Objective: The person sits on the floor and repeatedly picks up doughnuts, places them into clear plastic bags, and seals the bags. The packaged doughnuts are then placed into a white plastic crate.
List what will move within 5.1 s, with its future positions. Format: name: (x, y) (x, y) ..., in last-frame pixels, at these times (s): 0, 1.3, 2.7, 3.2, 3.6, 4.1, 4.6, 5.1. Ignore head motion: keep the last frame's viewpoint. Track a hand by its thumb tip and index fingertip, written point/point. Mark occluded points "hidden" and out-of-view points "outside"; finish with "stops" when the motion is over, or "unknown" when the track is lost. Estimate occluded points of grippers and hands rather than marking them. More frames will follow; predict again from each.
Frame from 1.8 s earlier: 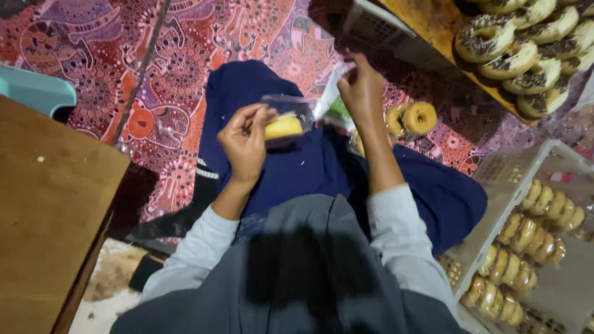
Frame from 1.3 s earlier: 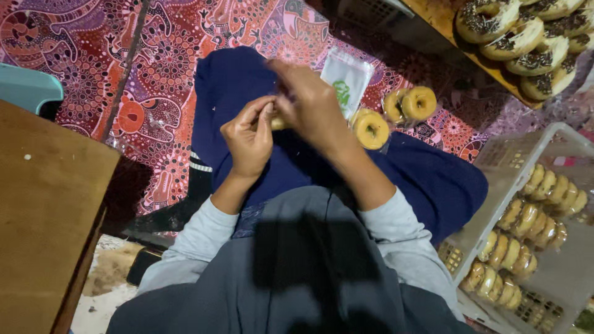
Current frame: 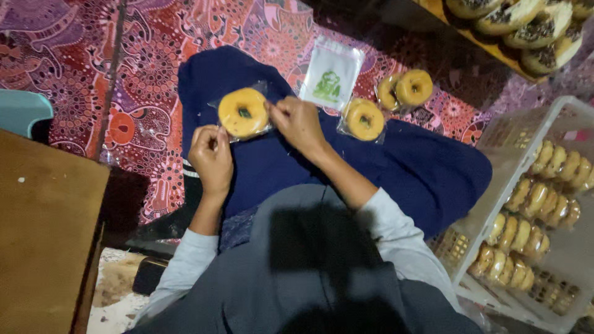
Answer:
bagged sprinkled doughnut: (244, 113) (369, 118) stops
doughnut with cream and chocolate sprinkles: (475, 5) (475, 5) (461, 5) (380, 5) (379, 19) (307, 74) (232, 137) (231, 137)
clear plastic bag with green logo: hidden (346, 63) (349, 2) outside (368, 16) (307, 73) (237, 126) (235, 127)
left hand: (221, 126)/(222, 136) (344, 30)/outside outside (357, 11)/outside (374, 72)/(367, 49) (303, 95)/(310, 87) (208, 110)/(215, 104) (222, 108)/(218, 95)
right hand: (268, 105)/(281, 114) (365, 47)/(365, 39) (447, 39)/outside (368, 41)/outside (373, 53)/(405, 17) (311, 94)/(315, 63) (259, 95)/(247, 94) (237, 118)/(232, 111)

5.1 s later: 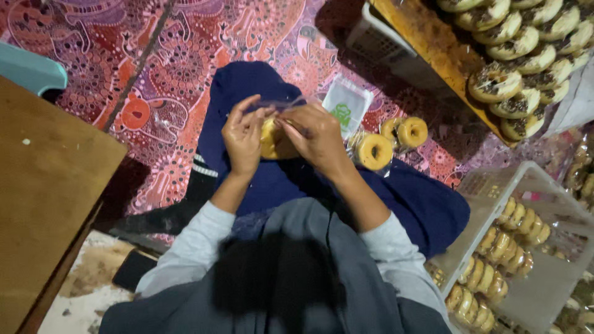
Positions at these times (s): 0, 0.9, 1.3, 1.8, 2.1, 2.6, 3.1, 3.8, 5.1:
doughnut with cream and chocolate sprinkles: (274, 138) (280, 135) (273, 134) (272, 125) (301, 134) (401, 169) (328, 160) (280, 129) (392, 200)
clear plastic bag with green logo: (274, 132) (280, 133) (273, 133) (270, 125) (299, 133) (394, 177) (322, 155) (277, 129) (388, 200)
left hand: (261, 113)/(260, 101) (269, 120)/(245, 102) (245, 114)/(251, 118) (248, 137)/(244, 148) (276, 143)/(271, 150) (388, 164)/(387, 143) (308, 142)/(312, 132) (240, 140)/(241, 149) (381, 208)/(404, 192)
right hand: (284, 122)/(282, 115) (291, 139)/(291, 116) (302, 112)/(295, 116) (300, 125)/(305, 131) (316, 137)/(328, 120) (421, 193)/(435, 170) (329, 159)/(329, 137) (310, 123)/(317, 135) (397, 188)/(393, 173)

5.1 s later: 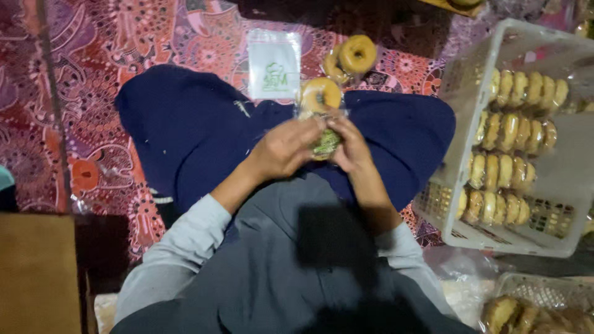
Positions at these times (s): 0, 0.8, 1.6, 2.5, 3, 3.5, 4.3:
bagged sprinkled doughnut: (320, 96) (308, 88) (451, 93) (519, 61) stops
doughnut with cream and chocolate sprinkles: (322, 139) (379, 102) (443, 103) hidden hidden hidden hidden
clear plastic bag with green logo: (322, 139) (379, 102) (443, 103) hidden hidden hidden hidden
stacked bagged doughnuts: hidden (339, 97) (339, 97) (315, 98) (313, 83) (339, 77) (339, 98)
bagged golden doughnut: (357, 54) (357, 54) (357, 54) (357, 54) (358, 49) (342, 101) (337, 77)
left hand: (312, 154)/(320, 127) (300, 88)/(309, 72) (392, 96)/(378, 46) (309, 97)/(284, 91) (308, 76)/(315, 65) (351, 113)/(340, 71) (325, 83)/(324, 63)
right hand: (334, 120)/(325, 106) (405, 87)/(401, 77) (511, 84)/(483, 66) (328, 103)/(340, 99) (352, 41)/(353, 65) (368, 73)/(343, 67) (365, 90)/(358, 72)

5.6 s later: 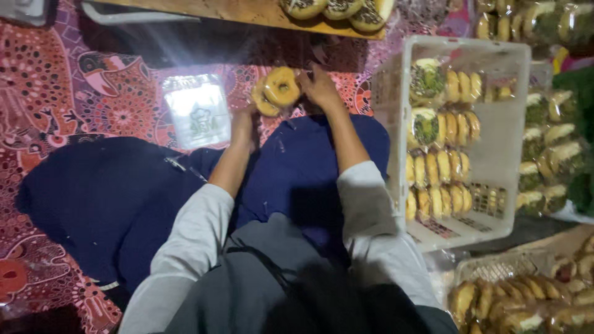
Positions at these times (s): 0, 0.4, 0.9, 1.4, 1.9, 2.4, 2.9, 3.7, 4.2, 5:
pair of bagged doughnuts: (277, 90) (257, 101) (239, 117) (237, 135) (276, 173) (332, 177) (498, 87) (447, 83) stops
clear plastic bag with green logo: hidden hidden hidden hidden hidden hidden hidden (187, 121) (173, 119) (231, 43)
left hand: (260, 102)/(260, 108) (251, 96)/(245, 88) (235, 113)/(231, 106) (258, 141)/(215, 115) (264, 158)/(255, 132) (307, 161)/(309, 139) (242, 153)/(236, 140) (182, 114)/(183, 110) (136, 98)/(112, 80) (182, 51)/(174, 32)
right hand: (296, 75)/(304, 68) (276, 95)/(276, 89) (254, 131)/(251, 123) (281, 137)/(272, 122) (309, 144)/(284, 137) (333, 168)/(334, 145) (520, 97)/(499, 76) (217, 91)/(235, 61) (176, 120)/(174, 84) (248, 61)/(245, 31)

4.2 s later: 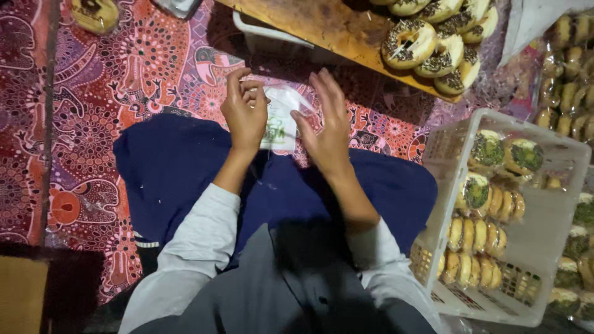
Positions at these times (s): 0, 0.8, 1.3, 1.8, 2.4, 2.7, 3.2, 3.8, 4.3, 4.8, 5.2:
doughnut with cream and chocolate sprinkles: (408, 43) (408, 43) (408, 43) (402, 45) (325, 85) (330, 80) (303, 96) (207, 163) (264, 146) (283, 80) (265, 76)
clear plastic bag with green logo: (281, 113) (365, 67) (341, 71) (330, 65) (326, 81) (324, 77) (306, 103) (206, 164) (260, 145) (282, 87) (266, 80)
left hand: (260, 87)/(251, 68) (321, 62)/(319, 45) (317, 55)/(320, 51) (301, 52)/(315, 52) (284, 55)/(309, 39) (337, 99)/(342, 79) (324, 154)/(327, 144) (203, 181)/(188, 171) (203, 174)/(180, 153) (205, 158)/(204, 150) (199, 163)/(199, 154)
right hand: (300, 115)/(315, 86) (376, 86)/(384, 62) (438, 50)/(446, 38) (399, 83)/(445, 23) (321, 115)/(355, 71) (334, 103)/(364, 78) (322, 119)/(335, 90) (225, 168)/(219, 154) (224, 164)/(221, 156) (295, 112)/(316, 94) (280, 85)/(280, 80)

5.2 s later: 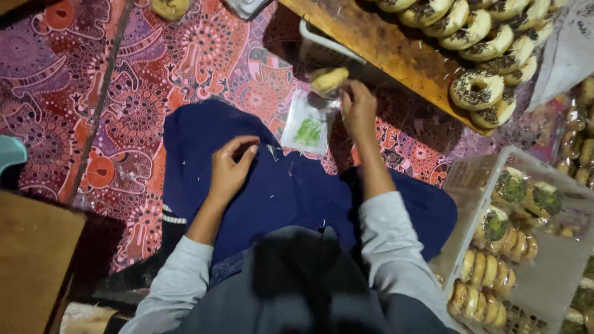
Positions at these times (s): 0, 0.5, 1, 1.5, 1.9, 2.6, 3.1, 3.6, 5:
doughnut with cream and chocolate sprinkles: (329, 80) (259, 193) (238, 190) (246, 194) (246, 159) (229, 153) (296, 136) (348, 138) hidden
clear plastic bag with green logo: (329, 83) (261, 186) (237, 181) (246, 192) (245, 150) (229, 152) (296, 136) (348, 138) hidden
clear plastic bag with green logo: (308, 122) (308, 122) (308, 122) (308, 122) (308, 122) (308, 122) (308, 122) (313, 124) (376, 95)
left hand: (257, 145)/(257, 137) (245, 178)/(243, 162) (215, 163)/(219, 160) (227, 167)/(230, 163) (220, 169)/(222, 157) (194, 167)/(199, 170) (280, 144)/(278, 141) (311, 113)/(314, 111) (368, 108)/(375, 101)
right hand: (342, 90)/(344, 86) (248, 158)/(244, 154) (242, 169)/(239, 163) (237, 168)/(229, 148) (269, 184)/(267, 148) (263, 139)/(265, 147) (308, 125)/(316, 115) (353, 120)/(367, 111) (377, 108)/(383, 84)

